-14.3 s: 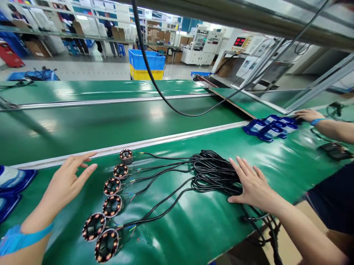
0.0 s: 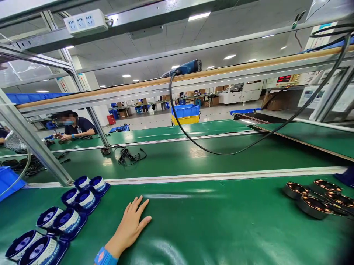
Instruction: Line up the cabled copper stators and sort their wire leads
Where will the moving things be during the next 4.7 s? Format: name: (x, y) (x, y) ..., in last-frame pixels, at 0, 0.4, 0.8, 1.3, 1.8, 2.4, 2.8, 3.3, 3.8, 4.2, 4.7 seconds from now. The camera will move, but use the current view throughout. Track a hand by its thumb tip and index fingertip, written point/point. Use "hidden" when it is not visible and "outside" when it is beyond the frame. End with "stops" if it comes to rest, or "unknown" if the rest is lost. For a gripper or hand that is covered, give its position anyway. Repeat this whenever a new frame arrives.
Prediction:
pair of copper stators with black cables: (125, 155) (125, 155) (125, 155) (134, 154) (139, 153) (140, 130) (134, 129) (150, 131) (216, 201) (195, 190) (181, 194)
left hand: (150, 216)/(148, 201) (153, 228)/(148, 206) (155, 231)/(151, 208) (156, 227)/(153, 210) (156, 233)/(151, 208) (153, 234)/(150, 206) (151, 230)/(148, 206) (149, 221)/(148, 201) (150, 168)/(149, 164) (147, 183)/(148, 180) (137, 222)/(136, 219)

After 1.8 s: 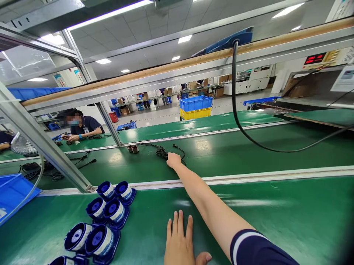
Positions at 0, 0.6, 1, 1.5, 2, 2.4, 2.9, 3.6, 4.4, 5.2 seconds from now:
pair of copper stators with black cables: (162, 152) (167, 126) (173, 123) (262, 121) (310, 218) (254, 197) (235, 203) (229, 207) outside outside
left hand: (208, 252)/(189, 217) (207, 255)/(190, 216) (206, 251)/(189, 216) (197, 237)/(186, 209) (179, 169)/(176, 164) (181, 188)/(181, 184) (185, 240)/(180, 235) (182, 238)/(179, 235) outside/(221, 256) outside/(237, 264)
right hand: (165, 160)/(168, 158) (178, 124)/(175, 121) (183, 118)/(176, 117) (304, 114)/(269, 110) outside (207, 161)/(207, 154) (192, 154)/(196, 153) (212, 202)/(202, 187) outside (259, 230)/(252, 234)

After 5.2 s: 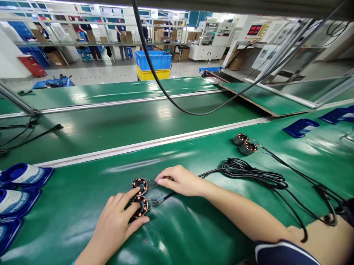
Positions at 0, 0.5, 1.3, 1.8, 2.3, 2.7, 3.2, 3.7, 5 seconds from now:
pair of copper stators with black cables: (232, 170) (225, 168) (225, 168) (227, 168) (227, 166) (229, 168) (230, 167) (230, 169) (222, 170)
left hand: (146, 215)/(140, 207) (136, 220)/(137, 213) (139, 217)/(150, 211) (137, 219)/(149, 212) (140, 215)/(147, 205) (143, 197)/(147, 187) (144, 217)/(142, 201) (142, 212)/(139, 204) (139, 219)/(136, 195)
right hand: (158, 181)/(155, 184) (154, 230)/(168, 224) (154, 193)/(157, 194) (154, 188)/(158, 190) (163, 169)/(158, 170) (152, 178)/(153, 183) (161, 176)/(162, 176) (167, 201)/(167, 195) (167, 161)/(167, 161)

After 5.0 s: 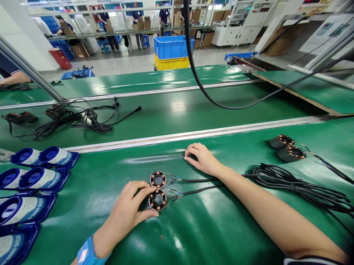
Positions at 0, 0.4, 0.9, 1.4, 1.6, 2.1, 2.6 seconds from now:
pair of copper stators with black cables: (263, 177) (265, 178) (257, 176) (231, 179) (232, 179) (247, 176) (247, 175)
pair of copper stators with black cables: (91, 119) (91, 119) (91, 119) (91, 119) (86, 116) (76, 113) (90, 116)
left hand: (157, 214)/(154, 189) (157, 212)/(154, 190) (147, 198)/(142, 191) (151, 203)/(147, 188) (153, 203)/(152, 183) (153, 201)/(152, 179) (154, 203)/(154, 180)
right hand: (186, 157)/(186, 157) (186, 157)/(186, 157) (173, 155)/(173, 153) (112, 135)/(114, 118) (118, 128)/(121, 123) (114, 116)/(118, 116) (117, 133)/(122, 126)

